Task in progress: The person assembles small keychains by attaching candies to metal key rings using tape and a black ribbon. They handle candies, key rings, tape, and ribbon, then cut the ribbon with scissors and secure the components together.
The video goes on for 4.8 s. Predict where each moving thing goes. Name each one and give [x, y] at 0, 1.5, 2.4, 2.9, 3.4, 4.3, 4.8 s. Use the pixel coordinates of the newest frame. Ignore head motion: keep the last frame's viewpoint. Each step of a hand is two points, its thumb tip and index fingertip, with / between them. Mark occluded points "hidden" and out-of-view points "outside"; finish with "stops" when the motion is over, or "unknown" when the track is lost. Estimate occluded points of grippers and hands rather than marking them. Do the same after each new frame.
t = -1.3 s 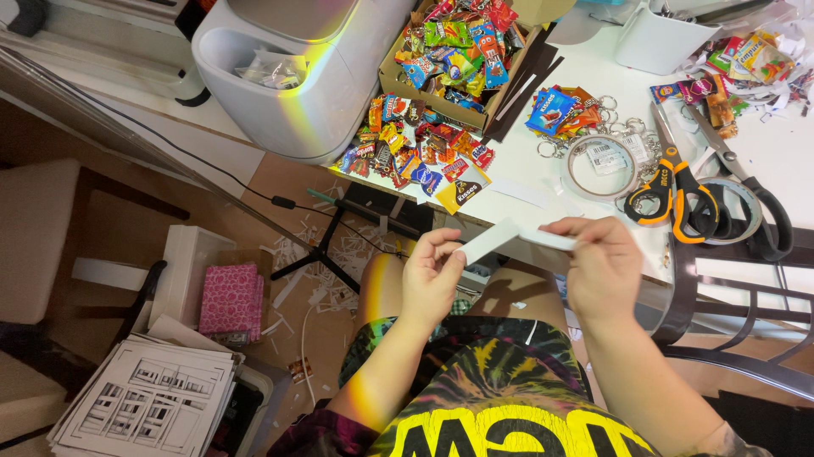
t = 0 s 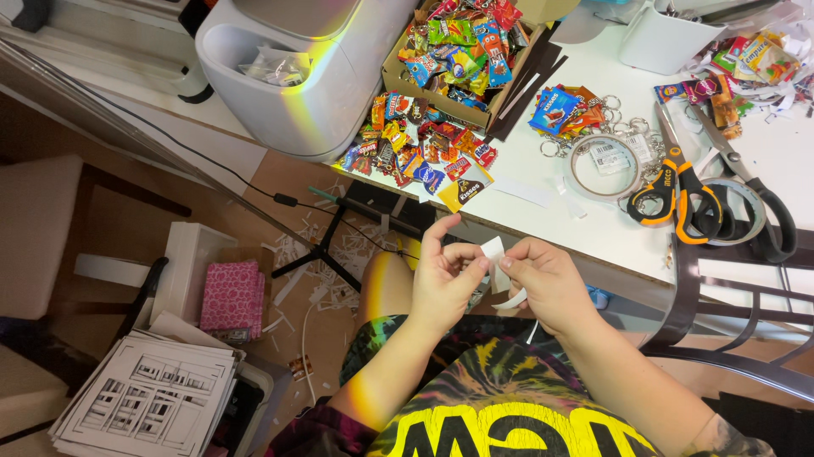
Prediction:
short white tape strip: [495, 260] [490, 267] [469, 250] [510, 233] [527, 226] [525, 209] [524, 204]
left hand: [488, 264]/[458, 219] [486, 275]/[475, 224] [454, 238]/[453, 227] [480, 229]/[481, 211] [503, 230]/[506, 220] [497, 245]/[507, 229] [499, 247]/[507, 230]
right hand: [501, 263]/[503, 265] [498, 272]/[497, 267] [491, 266]/[486, 264] [538, 236]/[540, 221] [552, 222]/[558, 216] [556, 217]/[554, 210] [548, 218]/[539, 222]

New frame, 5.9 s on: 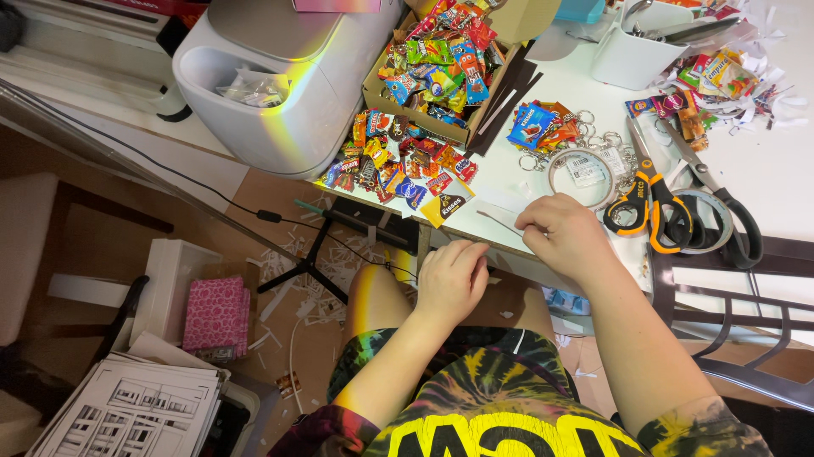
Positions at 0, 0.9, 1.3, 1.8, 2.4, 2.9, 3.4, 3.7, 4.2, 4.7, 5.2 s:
wide black ribbon strip with white backing: [504, 103] [504, 103] [504, 103] [504, 103] [504, 103] [504, 103] [504, 103] [504, 103] [504, 103] [510, 111] [524, 108]
thin black ribbon strip: [513, 113] [513, 113] [513, 113] [513, 113] [513, 113] [513, 113] [513, 113] [513, 113] [513, 113] [524, 105] [533, 106]
left hand: [481, 259]/[487, 247] [473, 254]/[482, 231] [469, 253]/[476, 228] [466, 252]/[474, 226] [463, 263]/[479, 228] [470, 264]/[482, 229] [476, 277]/[490, 252] [476, 276]/[488, 254] [471, 279]/[483, 259] stops
right hand: [531, 226]/[520, 227] [522, 236]/[513, 233] [521, 237]/[513, 233] [530, 232]/[516, 227] [596, 202]/[592, 193] [575, 207]/[583, 198] [583, 219]/[578, 205] [566, 203]/[566, 195] [499, 168]/[482, 156] [484, 161]/[490, 157] [511, 156]/[528, 140]

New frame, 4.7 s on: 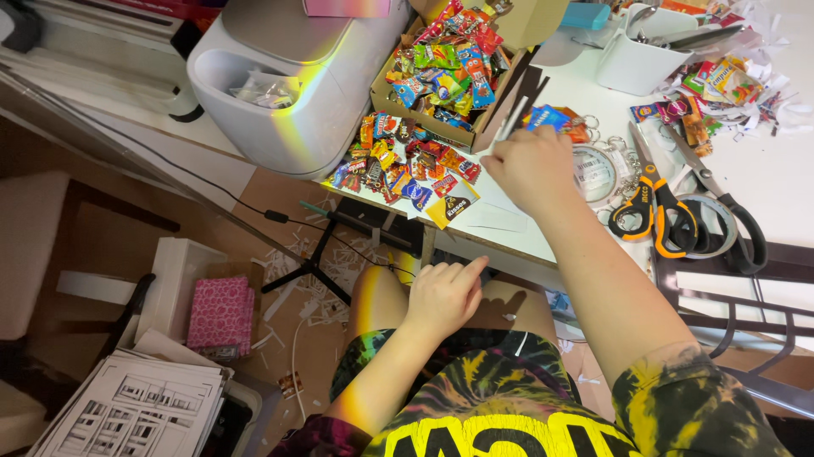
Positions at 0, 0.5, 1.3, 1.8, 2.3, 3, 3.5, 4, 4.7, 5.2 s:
wide black ribbon strip with white backing: [515, 114] [529, 111] [527, 111] [533, 128] [513, 164] [451, 174] [497, 226] [459, 287] [431, 282] [398, 268]
thin black ribbon strip: [529, 108] [538, 109] [513, 140] [515, 128] stops
left hand: [474, 279]/[485, 260] [475, 283]/[484, 264] [474, 284]/[482, 267] [472, 278]/[481, 264] [479, 255]/[490, 237] [462, 248]/[463, 229] [450, 274]/[468, 262] [451, 274]/[452, 252] [372, 238]/[382, 234] [315, 231]/[322, 227]
right hand: [489, 163]/[495, 159] [516, 159]/[532, 143] [531, 157]/[537, 128] [551, 158]/[556, 130] [528, 242]/[538, 208] [495, 269]/[492, 266] [472, 298]/[464, 291] [463, 274]/[464, 281] [476, 292]/[480, 303] [481, 301]/[484, 306]

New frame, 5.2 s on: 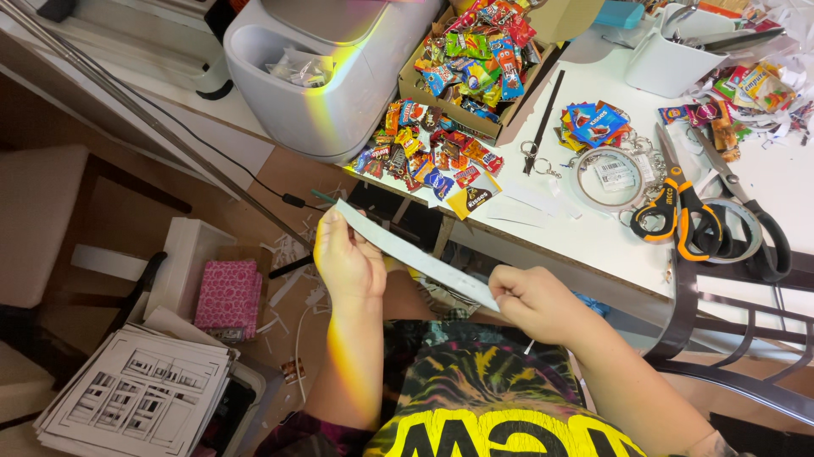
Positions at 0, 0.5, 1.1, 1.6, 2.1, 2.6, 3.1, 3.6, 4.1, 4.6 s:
wide black ribbon strip with white backing: [417, 258] [389, 270] [455, 293] [454, 256] [468, 271] [508, 278] [493, 284] [502, 284] [493, 274] [457, 242]
narrow white strip: hidden hidden [453, 272] [503, 249] [588, 241] [592, 249] stops
orange and black scissors: [678, 190] [678, 190] [678, 190] [678, 190] [678, 190] [678, 190] [678, 190] [678, 190] [677, 188] [632, 204]
left hand: [334, 217]/[341, 213] [313, 217]/[324, 217] [404, 225]/[441, 221] [461, 247]/[474, 245] [456, 245]/[487, 249] [502, 279]/[508, 299] [489, 275]/[505, 282] [496, 275]/[521, 275] [484, 263]/[513, 261] [445, 234]/[476, 222]
right hand: [498, 295]/[500, 301] [501, 295]/[504, 296] [460, 298]/[459, 289] [504, 264]/[493, 265] [594, 246]/[596, 230] [496, 260]/[494, 258] [579, 217]/[551, 226] [565, 219]/[559, 231] [667, 222]/[675, 196] [593, 253]/[637, 198]

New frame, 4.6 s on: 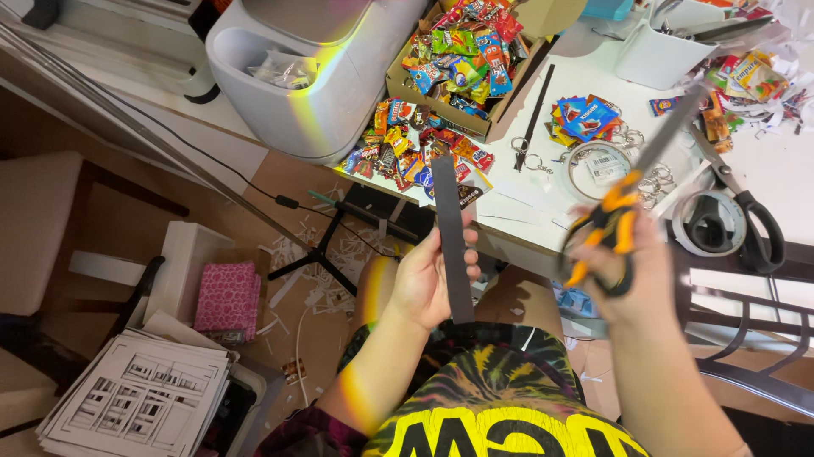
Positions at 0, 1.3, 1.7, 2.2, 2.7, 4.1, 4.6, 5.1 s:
wide black ribbon strip with white backing: [452, 239] [441, 199] [444, 198] [445, 201] [446, 205] [462, 217] [457, 218] [461, 239]
orange and black scissors: [626, 196] [478, 323] stops
left hand: [440, 230]/[470, 217] [424, 195]/[452, 172] [427, 197]/[454, 175] [429, 199]/[455, 178] [427, 202]/[455, 181] [452, 219]/[478, 198] [435, 209]/[473, 191] [435, 212]/[476, 212]
right hand: [588, 246]/[631, 190] [467, 366]/[458, 321] [468, 368]/[456, 320] [469, 372]/[456, 318] [471, 374]/[456, 319] [462, 358]/[466, 326] [458, 353]/[466, 331] [467, 364]/[461, 326]

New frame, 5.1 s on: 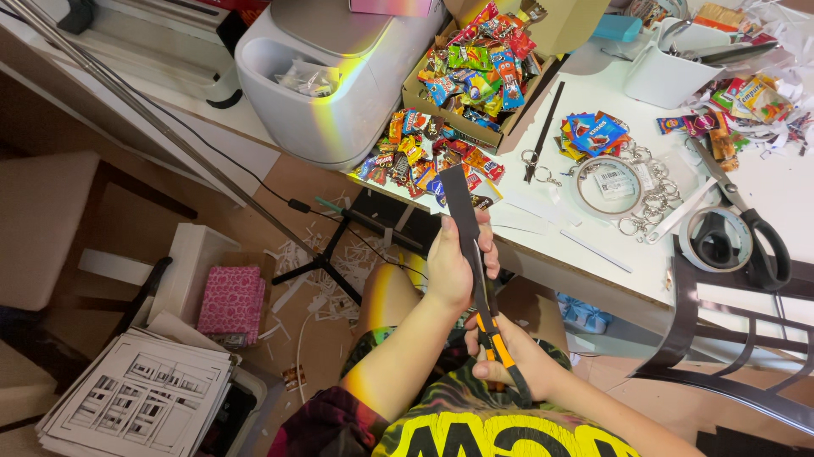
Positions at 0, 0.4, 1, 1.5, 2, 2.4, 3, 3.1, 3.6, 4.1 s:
wide black ribbon strip with white backing: [471, 244] [468, 246] [473, 250] [487, 254] [484, 257] [494, 264] [483, 274] [484, 273] [506, 277] [502, 274]
orange and black scissors: [486, 320] [485, 323] [491, 316] [496, 320] [495, 326] [504, 316] [490, 323] [493, 320] [509, 314] [506, 317]
left hand: [446, 216]/[486, 218] [442, 217]/[481, 218] [452, 227]/[488, 223] [470, 237]/[506, 233] [466, 240]/[499, 235] [481, 250]/[513, 244] [470, 243]/[504, 231] [466, 235]/[499, 227] [500, 260]/[524, 261] [498, 261]/[521, 258]
right hand: [474, 367]/[468, 331] [470, 364]/[468, 337] [484, 365]/[469, 320] [482, 361]/[473, 325] [472, 363]/[471, 334] [498, 367]/[479, 310] [470, 361]/[474, 337] [472, 362]/[472, 333] [484, 351]/[480, 312] [475, 346]/[479, 325]

